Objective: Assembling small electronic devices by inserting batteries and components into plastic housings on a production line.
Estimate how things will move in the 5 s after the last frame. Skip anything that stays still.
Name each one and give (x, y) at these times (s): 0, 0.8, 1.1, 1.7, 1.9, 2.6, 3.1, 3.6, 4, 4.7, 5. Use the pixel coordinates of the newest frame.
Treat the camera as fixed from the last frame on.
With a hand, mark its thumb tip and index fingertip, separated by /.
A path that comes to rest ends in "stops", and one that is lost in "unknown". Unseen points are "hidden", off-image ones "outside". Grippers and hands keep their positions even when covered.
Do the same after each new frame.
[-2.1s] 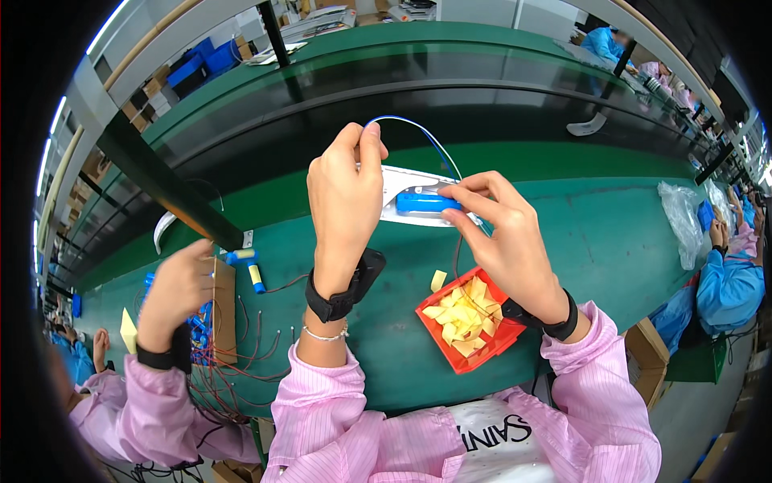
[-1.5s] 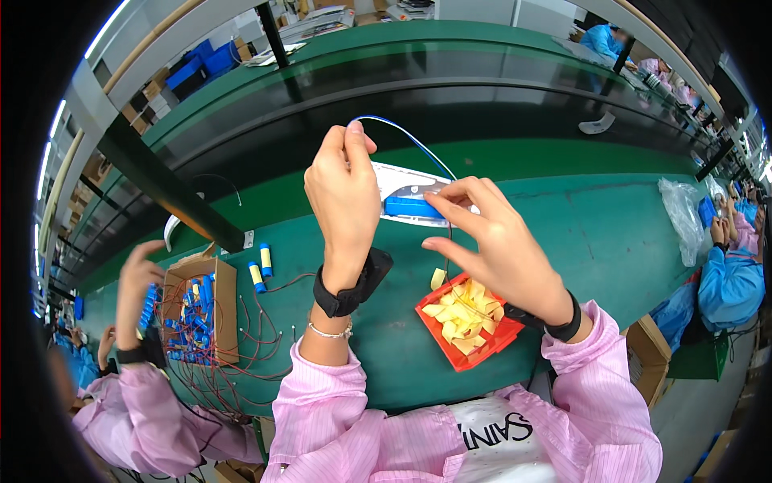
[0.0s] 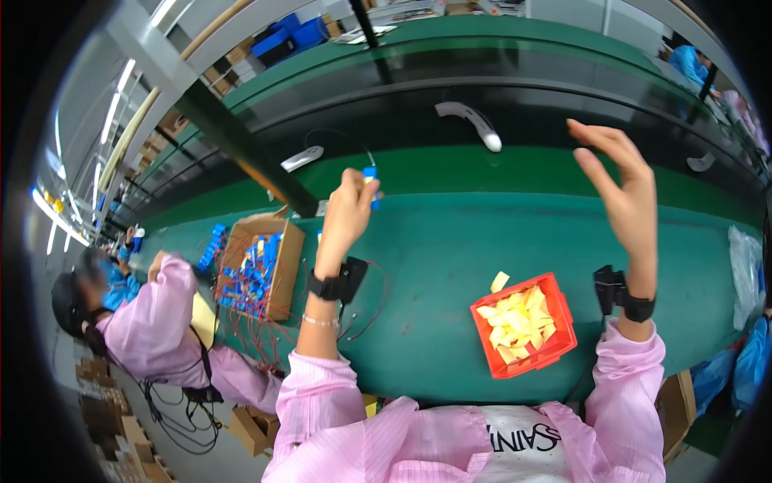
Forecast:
white curved plastic housing: (299, 159) (299, 159) (299, 159) (299, 159) (299, 159) (299, 159) (413, 155) (513, 128) (521, 131) (540, 143) (582, 175)
blue battery with wire lead: (372, 188) (550, 165) (545, 165) (545, 166) (537, 167) (634, 123) (644, 128) (527, 136) (517, 144) (521, 154) (558, 189)
yellow backing paper strip: (382, 213) (530, 168) (527, 170) (527, 172) (516, 172) (524, 294) hidden hidden hidden hidden hidden
left hand: (373, 188)/(363, 182) (517, 168)/(515, 158) (513, 169)/(513, 161) (518, 167)/(514, 162) (508, 165)/(505, 158) (523, 291)/(510, 283) (410, 158)/(398, 157) (468, 119)/(502, 114) (479, 142)/(501, 116) (487, 141)/(520, 144) (556, 191)/(542, 158)
right hand: (577, 159)/(569, 130) (538, 183)/(532, 152) (537, 187)/(534, 155) (537, 185)/(533, 149) (532, 193)/(527, 159) (638, 138)/(621, 121) (638, 146)/(625, 127) (523, 154)/(522, 133) (516, 165)/(518, 142) (545, 156)/(556, 110) (558, 154)/(546, 125)

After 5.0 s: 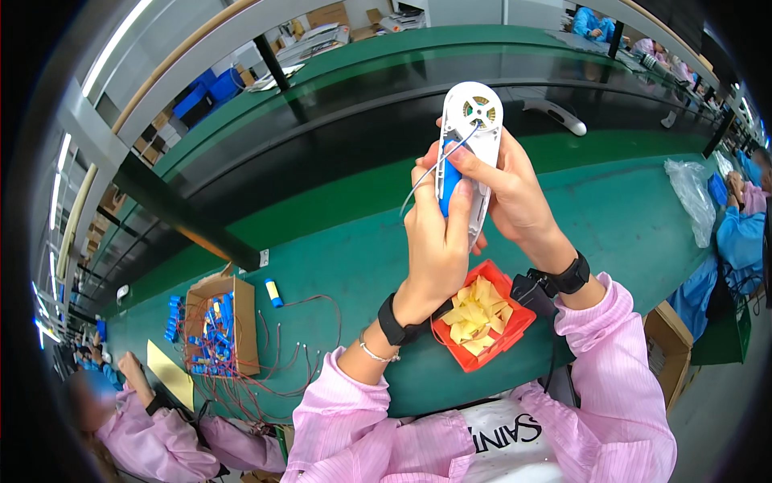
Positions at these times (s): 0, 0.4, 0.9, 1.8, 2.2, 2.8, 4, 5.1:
white curved plastic housing: (470, 157) (351, 181) (519, 125) stops
blue battery with wire lead: (451, 176) (328, 162) hidden hidden hidden hidden hidden hidden
blue battery with wire lead: hidden hidden (280, 287) (435, 174) (533, 119) (531, 121) (596, 130) (427, 172)
red bin of yellow paper scraps: (481, 316) (481, 316) (481, 316) (481, 316) (481, 316) (481, 316) (483, 313) (450, 299)
yellow backing paper strip: (442, 282) (442, 282) (442, 282) (442, 282) (442, 282) (435, 257) hidden hidden
yellow backing paper strip: hidden hidden hidden (427, 178) (583, 93) (561, 108) (590, 117) hidden
left hand: (463, 180)/(447, 155) (339, 148)/(343, 154) (355, 275)/(353, 275) (435, 190)/(413, 172) (434, 285)/(438, 277) (432, 268)/(434, 254) (473, 278)/(485, 262) (409, 166)/(409, 162)
right hand: (456, 146)/(442, 124) (510, 129)/(472, 121) (523, 104)/(522, 137) (437, 174)/(409, 170) (590, 82)/(556, 83) (568, 98)/(529, 89) (600, 107)/(579, 88) (428, 188)/(426, 163)

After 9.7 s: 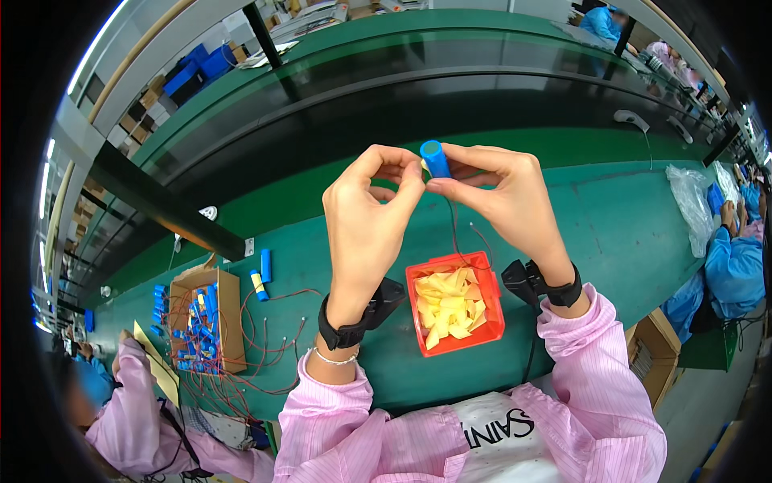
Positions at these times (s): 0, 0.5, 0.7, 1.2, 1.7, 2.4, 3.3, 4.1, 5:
white curved plastic housing: (205, 216) (205, 216) (205, 216) (205, 216) (205, 216) (294, 143) (612, 55) (599, 107) (307, 163)
blue battery with wire lead: (435, 162) (438, 164) (444, 166) (544, 87) (560, 81) (546, 83) (440, 135) (482, 146) (290, 171)
yellow backing paper strip: (423, 165) (424, 166) (436, 169) (470, 280) hidden hidden hidden hidden hidden
left hand: (415, 166)/(413, 166) (416, 166)/(414, 164) (412, 164)/(417, 162) (473, 264)/(454, 259) (250, 164)/(249, 166) (299, 137)/(295, 129) (372, 120)/(433, 107) (465, 118)/(492, 126) (288, 152)/(309, 149)
right hand: (437, 186)/(435, 146) (443, 189)/(432, 151) (470, 176)/(439, 164) (556, 103)/(535, 90) (574, 100)/(555, 85) (561, 104)/(542, 88) (446, 164)/(445, 138) (485, 118)/(466, 107) (559, 96)/(538, 69)

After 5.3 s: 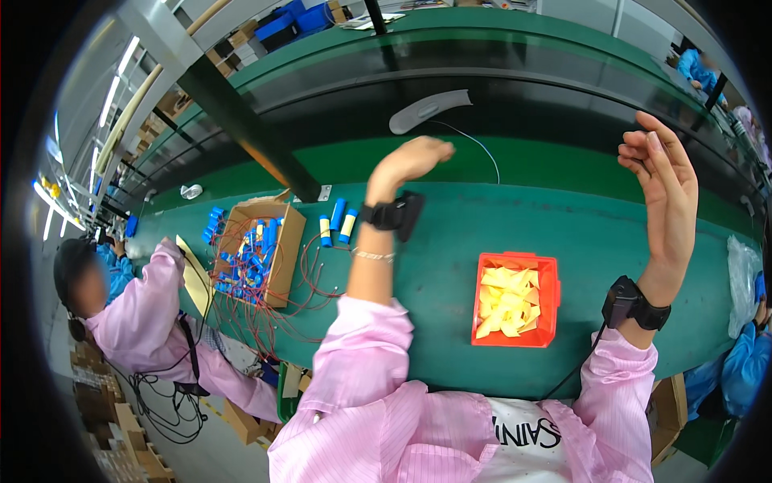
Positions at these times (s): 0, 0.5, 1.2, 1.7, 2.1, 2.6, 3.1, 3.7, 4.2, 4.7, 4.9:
white curved plastic housing: (428, 109) (428, 109) (428, 109) (498, 97) (581, 117) stops
blue battery with wire lead: hidden hidden hidden (528, 95) (703, 157) stops
blue battery with wire lead: (349, 225) (353, 215) (592, 146) (686, 141) (650, 139) (572, 138) (575, 136) (557, 130) (572, 130) (562, 138) (568, 139)
yellow backing paper strip: (349, 225) (438, 187) (566, 143) (663, 138) (613, 138) (538, 149) (532, 149) hidden hidden (565, 142) (570, 139)
left hand: (445, 144)/(441, 150) (357, 217)/(342, 205) (488, 118)/(489, 105) (447, 102)/(451, 103) (428, 102)/(431, 96) (550, 139)/(539, 126) (543, 135)/(540, 130) (545, 133)/(538, 130) (551, 134)/(542, 139) (548, 132)/(544, 139) (551, 126)/(552, 133)
right hand: (656, 139)/(637, 116) (610, 135)/(594, 129) (585, 155)/(566, 154) (679, 148)/(665, 137) (627, 143)/(617, 133) (557, 150)/(538, 131) (560, 156)/(553, 123) (571, 155)/(574, 125) (582, 146)/(582, 118) (572, 152)/(570, 124) (577, 152)/(571, 127)

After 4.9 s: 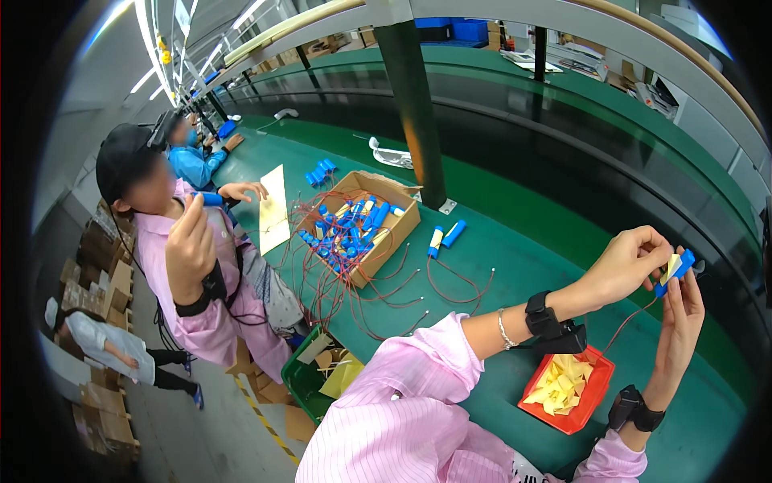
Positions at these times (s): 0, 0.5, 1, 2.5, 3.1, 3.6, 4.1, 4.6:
white curved plastic housing: (391, 156) (391, 156) (391, 156) (710, 266) (708, 270) (707, 266) (725, 303) (746, 315)
blue battery with wire lead: (675, 273) (721, 278) (737, 293) (668, 276) (662, 265) (657, 264) (657, 283) (684, 284)
yellow backing paper strip: (671, 268) (633, 305) hidden hidden hidden hidden hidden hidden
left hand: (668, 256)/(664, 260) (646, 289)/(640, 284) (578, 214)/(577, 210) (648, 200)/(656, 211) (645, 210)/(665, 226) (645, 218)/(664, 221) (664, 230)/(679, 268) (682, 296)/(680, 280)
right hand: (672, 283)/(676, 258) (722, 289)/(724, 261) (738, 308)/(739, 281) (669, 295)/(672, 256) (659, 286)/(671, 265) (654, 282)/(662, 269) (672, 279)/(679, 255) (702, 281)/(698, 262)

